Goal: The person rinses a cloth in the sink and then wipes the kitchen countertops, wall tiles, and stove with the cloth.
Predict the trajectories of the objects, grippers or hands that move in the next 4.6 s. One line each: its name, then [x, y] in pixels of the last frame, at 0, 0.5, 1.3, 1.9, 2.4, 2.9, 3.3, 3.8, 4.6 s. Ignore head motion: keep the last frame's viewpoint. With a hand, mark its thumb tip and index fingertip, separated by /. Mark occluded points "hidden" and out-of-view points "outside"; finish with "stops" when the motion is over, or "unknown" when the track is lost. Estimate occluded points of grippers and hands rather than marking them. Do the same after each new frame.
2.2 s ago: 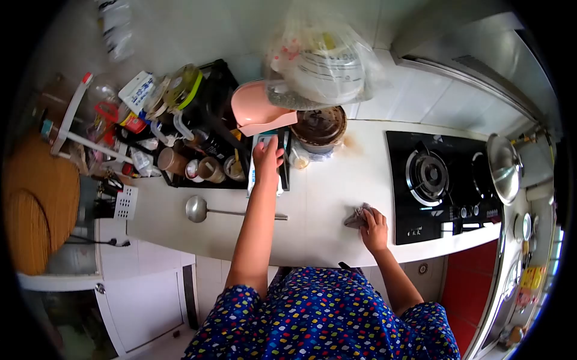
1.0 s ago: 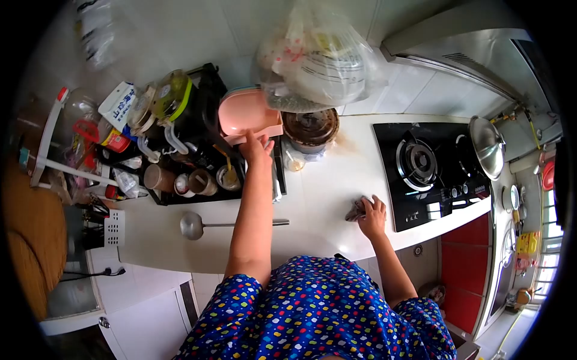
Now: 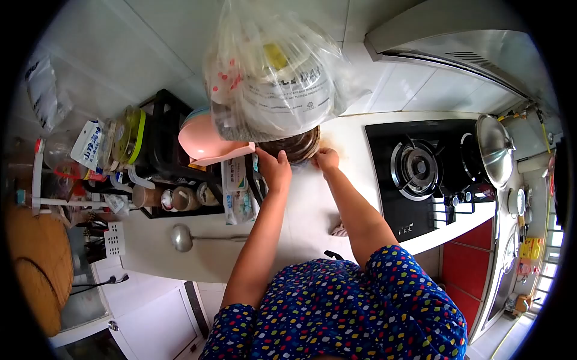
grey-mauve cleaning cloth: [340, 230] [340, 230] [344, 230] [323, 232] [293, 150] [293, 132] [281, 128] [282, 122] [279, 114]
pot with stained brown lid: [290, 142] [332, 147] [368, 166] stops
small clear plastic cup with yellowish contents: [273, 179] [273, 179] [274, 173] [235, 221] [211, 253] stops
left hand: [282, 149]/[254, 146] [328, 166]/[298, 157] [286, 179]/[278, 156] [260, 255]/[251, 233] [216, 255]/[195, 240] [288, 262]/[296, 256] [294, 256]/[297, 239] [296, 256]/[301, 236] [295, 249]/[302, 239]
right hand: [313, 151]/[312, 155] [350, 169]/[348, 169] [353, 237]/[357, 222] [332, 232]/[335, 220] [298, 169]/[301, 153] [288, 133]/[296, 126] [274, 124]/[281, 123] [278, 121]/[283, 122] [274, 111]/[283, 115]

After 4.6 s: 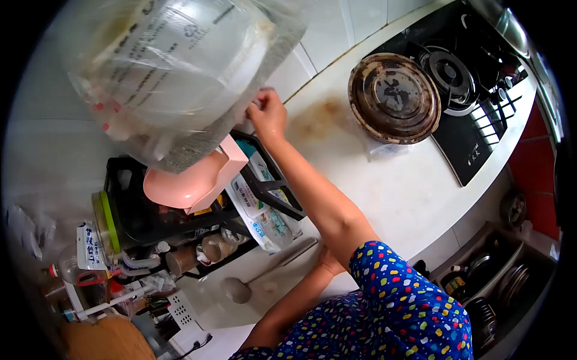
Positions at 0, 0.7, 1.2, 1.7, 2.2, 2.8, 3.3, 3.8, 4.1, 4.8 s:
grey-mauve cleaning cloth: [253, 103] [301, 67] [300, 91] [265, 127] [315, 193] [277, 149] [298, 104] [311, 100] [277, 132] [269, 130]
right hand: [248, 103]/[261, 101] [292, 68]/[304, 63] [304, 105]/[299, 98] [272, 135]/[264, 132] [325, 205]/[313, 200] [287, 157]/[280, 151] [305, 121]/[301, 107] [311, 112]/[315, 97] [284, 140]/[280, 130] [276, 139]/[272, 136]

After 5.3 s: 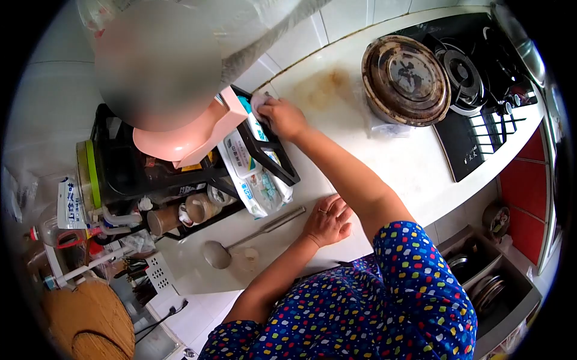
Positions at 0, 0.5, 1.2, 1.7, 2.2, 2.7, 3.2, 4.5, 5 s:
grey-mauve cleaning cloth: [261, 103] [286, 143] [303, 156] [278, 89] [307, 90] [350, 179] [310, 129] [420, 185] [424, 78]
left hand: [348, 224]/[350, 208] [349, 225]/[354, 203] [348, 225]/[353, 203] [347, 223]/[353, 206] [346, 224]/[353, 206] [330, 233]/[334, 229] [306, 250]/[310, 246] [368, 185]/[371, 175] [374, 97]/[368, 98]
right hand: [269, 119]/[262, 116] [299, 163]/[293, 158] [323, 176]/[316, 166] [276, 108]/[270, 97] [305, 114]/[306, 93] [357, 209]/[352, 188] [322, 155]/[310, 145] [425, 203]/[422, 194] [435, 125]/[428, 104]

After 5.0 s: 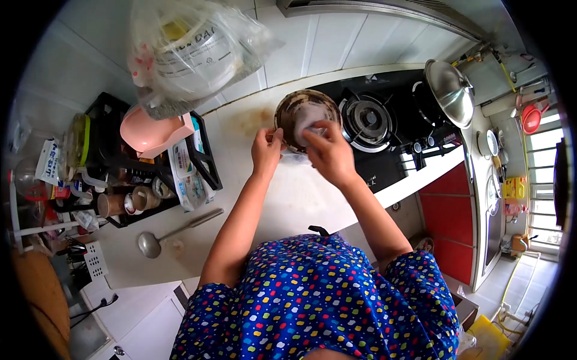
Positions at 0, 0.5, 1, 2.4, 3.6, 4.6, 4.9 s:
grey-mauve cleaning cloth: [309, 121] [370, 129] [275, 107] [323, 185] [271, 139] [286, 108] [320, 66]
pot with stained brown lid: [307, 121] [307, 122] [310, 122] [306, 122] [240, 122] [227, 118] [227, 118]
left hand: [280, 132]/[277, 132] [283, 129]/[276, 126] [283, 133]/[277, 126] [264, 148]/[266, 149] [230, 148]/[229, 146] [275, 194]/[257, 168] [275, 193]/[257, 166]
right hand: [314, 151]/[308, 136] [371, 138]/[365, 129] [288, 112]/[275, 108] [333, 167]/[325, 165] [269, 102]/[258, 111] [289, 117]/[288, 107] [315, 67]/[321, 66]

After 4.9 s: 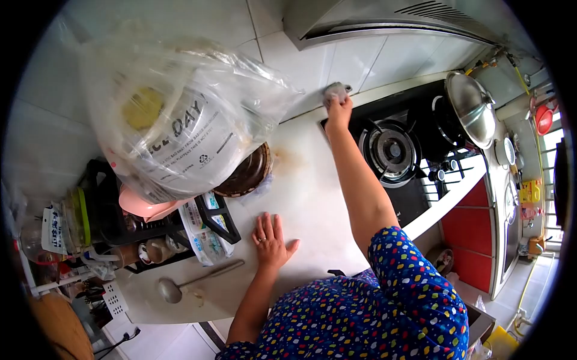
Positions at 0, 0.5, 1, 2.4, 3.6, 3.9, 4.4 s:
grey-mauve cleaning cloth: [335, 93] [296, 112] [296, 83] [290, 52] [325, 52] [371, 42] [317, 62]
right hand: [330, 95]/[335, 93] [289, 114]/[294, 111] [279, 95]/[286, 88] [262, 44]/[310, 42] [309, 68]/[320, 45] [349, 48]/[365, 34] [310, 61]/[334, 48]

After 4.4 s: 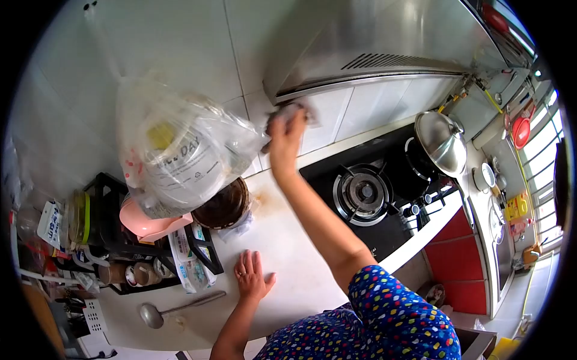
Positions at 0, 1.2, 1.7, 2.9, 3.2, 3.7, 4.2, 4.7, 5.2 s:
grey-mauve cleaning cloth: [290, 115] [343, 114] [311, 152] [323, 151] [311, 162] [261, 243] [258, 232] [305, 317] [314, 230]
left hand: [273, 274]/[256, 253] [273, 274]/[255, 252] [272, 274]/[255, 252] [270, 273]/[255, 252] [270, 273]/[255, 252] [269, 273]/[255, 255] [254, 331]/[255, 325] [223, 336]/[226, 333] [230, 333]/[232, 331]
right hand: [284, 115]/[304, 103] [333, 116]/[341, 107] [302, 166]/[303, 162] [321, 169]/[326, 168] [309, 179]/[309, 174] [277, 249]/[267, 248] [257, 248]/[255, 235] [310, 324]/[308, 322] [322, 240]/[320, 230]

